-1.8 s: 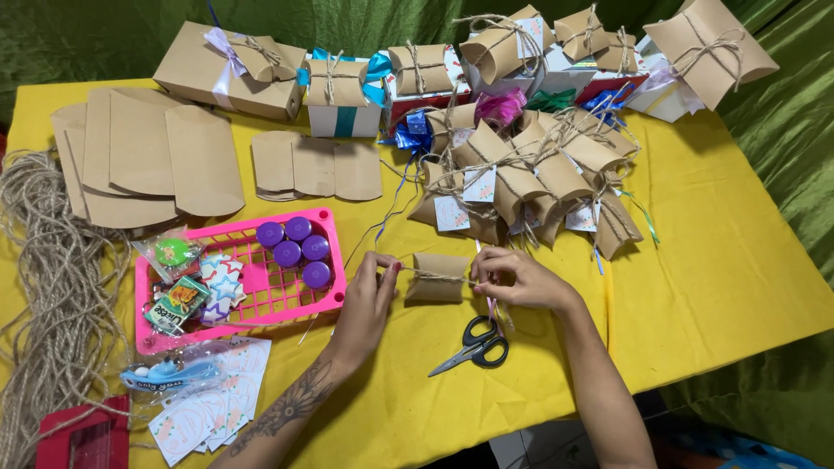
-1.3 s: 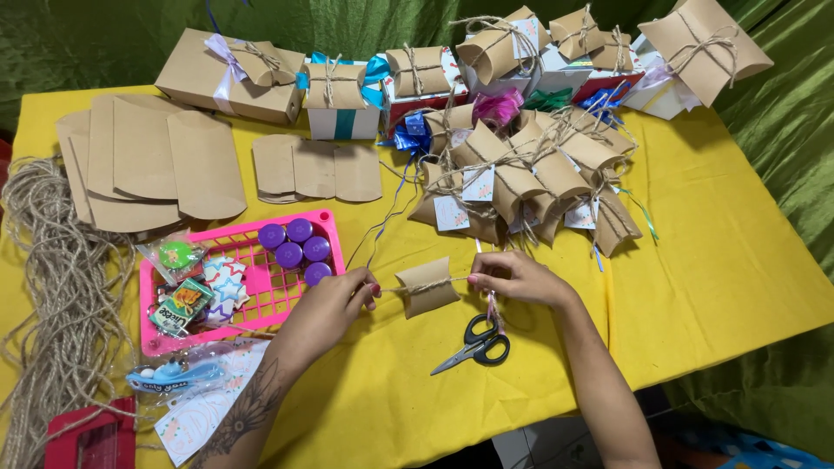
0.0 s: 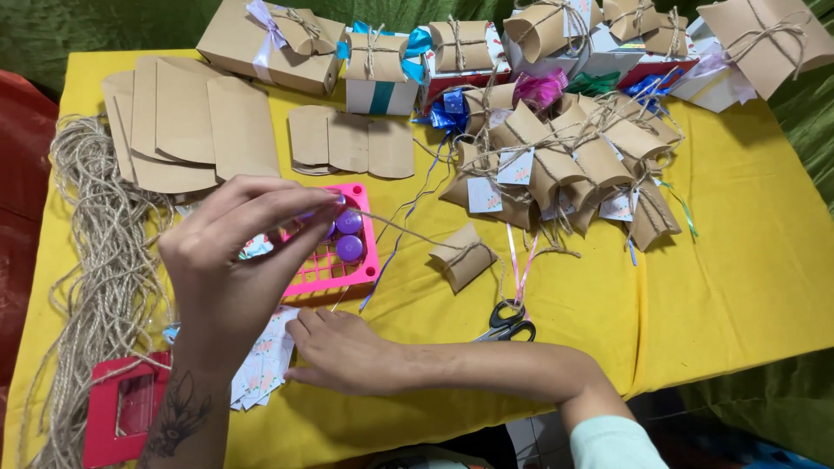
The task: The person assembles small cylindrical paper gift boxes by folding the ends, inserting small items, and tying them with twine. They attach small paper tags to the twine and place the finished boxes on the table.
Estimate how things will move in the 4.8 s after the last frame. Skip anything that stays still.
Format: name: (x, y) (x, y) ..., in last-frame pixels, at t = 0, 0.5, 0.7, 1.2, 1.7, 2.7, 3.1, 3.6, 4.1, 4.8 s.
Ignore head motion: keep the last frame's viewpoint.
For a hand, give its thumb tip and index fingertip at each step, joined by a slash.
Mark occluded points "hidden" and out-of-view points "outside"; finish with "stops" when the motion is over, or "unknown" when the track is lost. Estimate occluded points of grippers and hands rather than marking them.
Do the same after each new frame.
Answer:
small white floral paper tag: hidden (298, 349) (357, 338) (555, 145) (556, 148) (559, 162) (557, 175) (544, 192) (543, 184) (545, 181)
length of jute twine: (430, 241) (432, 231) (438, 236) (481, 240) (489, 233) (500, 223) (478, 228) (522, 164) stops
left hand: (337, 210)/(331, 198) (419, 214)/(410, 161) (462, 196)/(464, 144) (526, 206)/(487, 167) (529, 212)/(512, 190) (536, 207)/(531, 198) (505, 153)/(508, 156) (515, 166)/(527, 159) (509, 173)/(532, 154) (516, 158)/(527, 144)
right hand: (286, 378)/(292, 332) (254, 330)/(251, 336) (373, 319)/(360, 329) (554, 196)/(546, 148) (581, 160)/(544, 147) (538, 181)/(551, 165) (562, 181)/(559, 151) (546, 183)/(553, 160) (545, 173)/(549, 154) (530, 172)/(535, 155)

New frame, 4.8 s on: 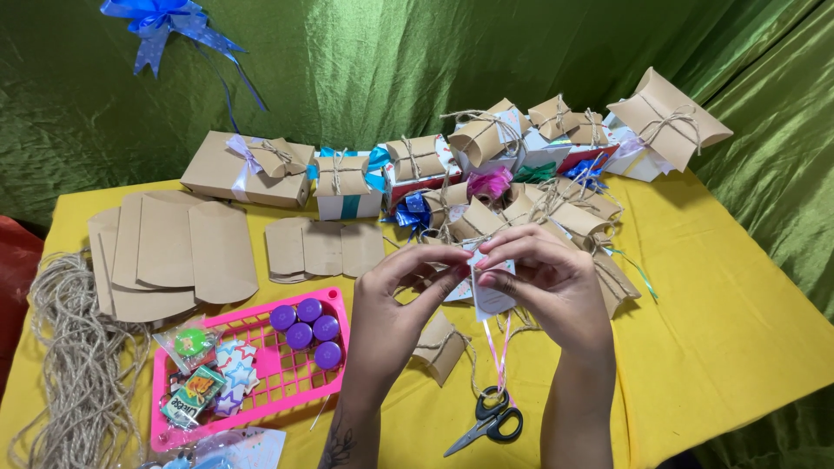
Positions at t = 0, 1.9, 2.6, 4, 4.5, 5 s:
small kraft paper pillow box: (440, 348) (440, 348) (427, 360) (432, 351) stops
small white floral paper tag: (494, 287) (428, 319) (419, 327) (423, 321) (415, 323) (415, 323)
length of jute twine: (473, 274) (418, 372) (417, 365) (436, 337) stops
left hand: (464, 272)/(472, 259) (432, 305)/(415, 292) (408, 325)/(404, 335) (428, 335)/(436, 332) (424, 334)/(431, 321) (423, 334)/(429, 323)
right hand: (481, 278)/(483, 263) outside (443, 379)/(453, 379) (444, 356)/(453, 359) (447, 349)/(436, 348) (447, 343)/(444, 339)

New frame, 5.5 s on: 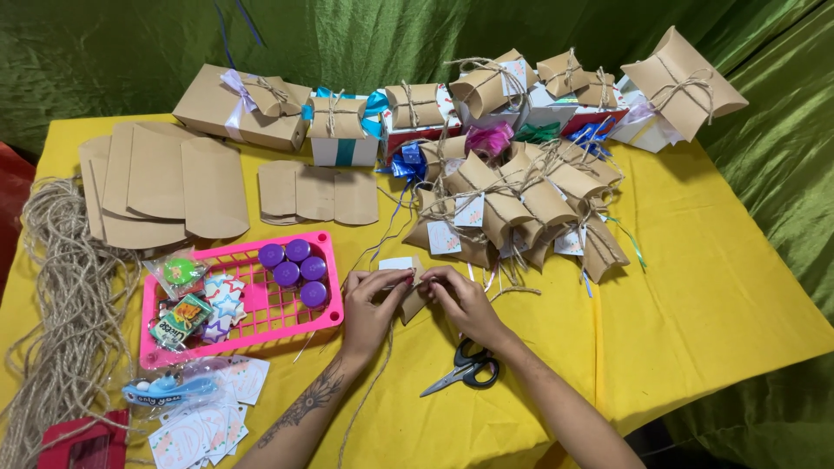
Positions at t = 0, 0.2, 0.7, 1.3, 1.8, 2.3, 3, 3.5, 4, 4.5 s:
small kraft paper pillow box: (413, 296) (412, 296) (414, 296) (408, 303) (410, 303) (412, 305) (424, 313) (431, 312) (444, 304) (425, 305)
small white floral paper tag: (396, 267) (396, 269) (402, 269) (395, 271) (403, 275) (406, 276) (418, 273) (425, 275) (415, 304) (399, 304)
length of jute twine: (416, 287) (418, 284) (421, 285) (416, 281) (421, 289) (425, 291) (432, 290) (431, 297) (437, 298) (420, 299)
left hand: (408, 282)/(411, 272) (402, 280)/(406, 270) (407, 283)/(407, 273) (400, 282)/(412, 276) (421, 292)/(419, 273) (425, 294)/(419, 290) (427, 292)/(423, 285) (425, 298)/(423, 290) (408, 346)/(414, 330) (391, 326)/(392, 313)
right hand: (434, 284)/(423, 275) (435, 279)/(430, 271) (435, 284)/(437, 281) (433, 281)/(423, 271) (432, 286)/(427, 281) (432, 291)/(429, 286) (438, 296)/(440, 288) (441, 296)/(440, 290) (462, 270)/(457, 267) (448, 283)/(445, 277)

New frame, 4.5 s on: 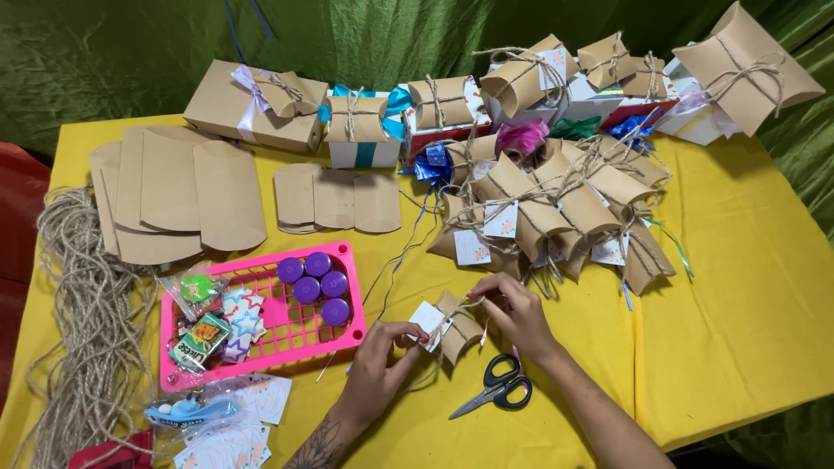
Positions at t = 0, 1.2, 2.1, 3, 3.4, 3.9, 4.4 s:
small kraft paper pillow box: (456, 327) (473, 346) (465, 336) (446, 314) (442, 309) (447, 311) (453, 311)
small white floral paper tag: (427, 324) (455, 350) (463, 363) (458, 352) (454, 349) (459, 346) (471, 337)
length of jute twine: (450, 319) (471, 337) (459, 335) (460, 325) (453, 323) (456, 325) (458, 319)
left hand: (419, 351)/(420, 337) (441, 359)/(448, 318) (443, 360)/(453, 343) (449, 334)/(451, 326) (449, 330)/(450, 325) (447, 335)/(446, 314) (438, 328)/(426, 306)
right hand: (479, 300)/(476, 295) (476, 301)/(486, 271) (478, 353)/(457, 306) (476, 309)/(474, 313) (467, 322)/(465, 326) (472, 316)/(475, 300) (486, 300)/(487, 294)

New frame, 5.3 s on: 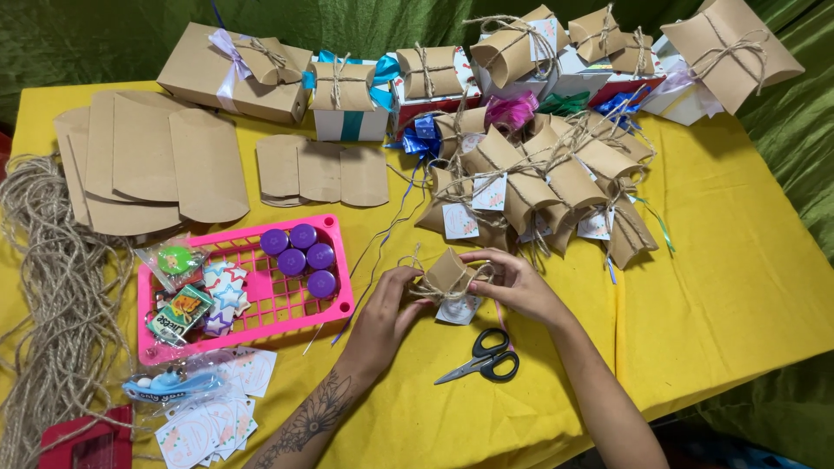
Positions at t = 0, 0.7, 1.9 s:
small kraft paper pillow box: (448, 276) (556, 190) (650, 254)
small white floral paper tag: (457, 309) (541, 231) (622, 272)
length of jute twine: (447, 293) (538, 201) (642, 260)
left hand: (424, 304)/(422, 271) (426, 307)/(417, 269) (427, 317)/(438, 310)
right hand: (467, 289)/(459, 256) (573, 213)/(580, 182) (439, 296)/(438, 287)

